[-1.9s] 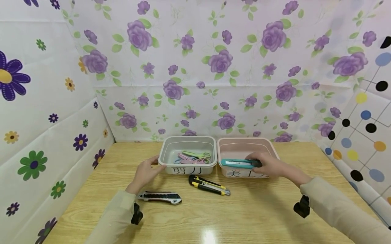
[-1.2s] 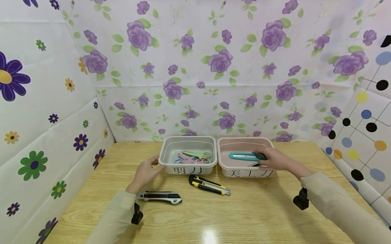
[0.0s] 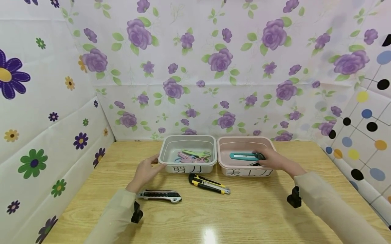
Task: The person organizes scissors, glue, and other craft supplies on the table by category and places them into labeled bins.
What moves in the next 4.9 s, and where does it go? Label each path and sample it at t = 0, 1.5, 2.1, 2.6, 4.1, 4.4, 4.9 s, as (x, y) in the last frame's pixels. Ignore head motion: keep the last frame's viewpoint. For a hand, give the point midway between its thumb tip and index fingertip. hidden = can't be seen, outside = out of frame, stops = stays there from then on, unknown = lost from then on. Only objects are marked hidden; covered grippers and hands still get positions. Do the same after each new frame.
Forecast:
teal utility knife: (247, 157) (236, 163) stops
yellow and black utility knife: (209, 184) (209, 184) (209, 184) (209, 184) (214, 188) (219, 182) (228, 174)
right hand: (250, 156) (226, 164) (209, 184) (205, 183) (215, 186) (220, 180) (229, 172)

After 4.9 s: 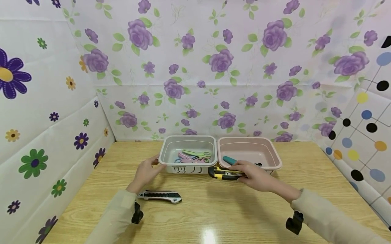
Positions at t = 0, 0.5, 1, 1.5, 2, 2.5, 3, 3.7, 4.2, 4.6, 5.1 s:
yellow and black utility knife: (229, 174) (239, 164) (243, 159) (245, 157) (244, 155) (243, 157) (243, 159) (243, 162) stops
right hand: (229, 172) (239, 162) (244, 157) (245, 155) (244, 153) (244, 154) (245, 155) (240, 153) (221, 162) (200, 178) (179, 185)

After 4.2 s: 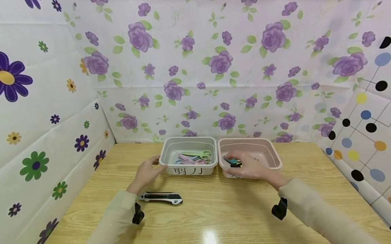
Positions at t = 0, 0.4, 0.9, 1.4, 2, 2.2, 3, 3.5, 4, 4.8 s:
silver and black utility knife: (161, 198) (161, 198) (161, 198) (161, 198) (162, 197) (166, 198) (176, 200) (189, 200) (203, 198) (216, 191)
right hand: (221, 163) (201, 179) (180, 186) (172, 192) (171, 197) (175, 197) (189, 201) (199, 199) (213, 197) (226, 191)

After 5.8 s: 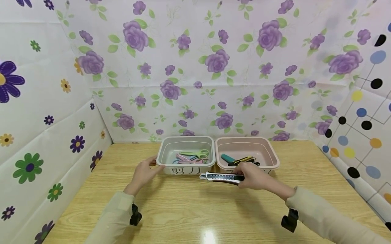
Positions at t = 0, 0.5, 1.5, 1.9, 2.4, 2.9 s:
silver and black utility knife: (224, 178) (229, 165) (239, 158) (243, 153) stops
right hand: (234, 180) (239, 167) (248, 160) (250, 155) stops

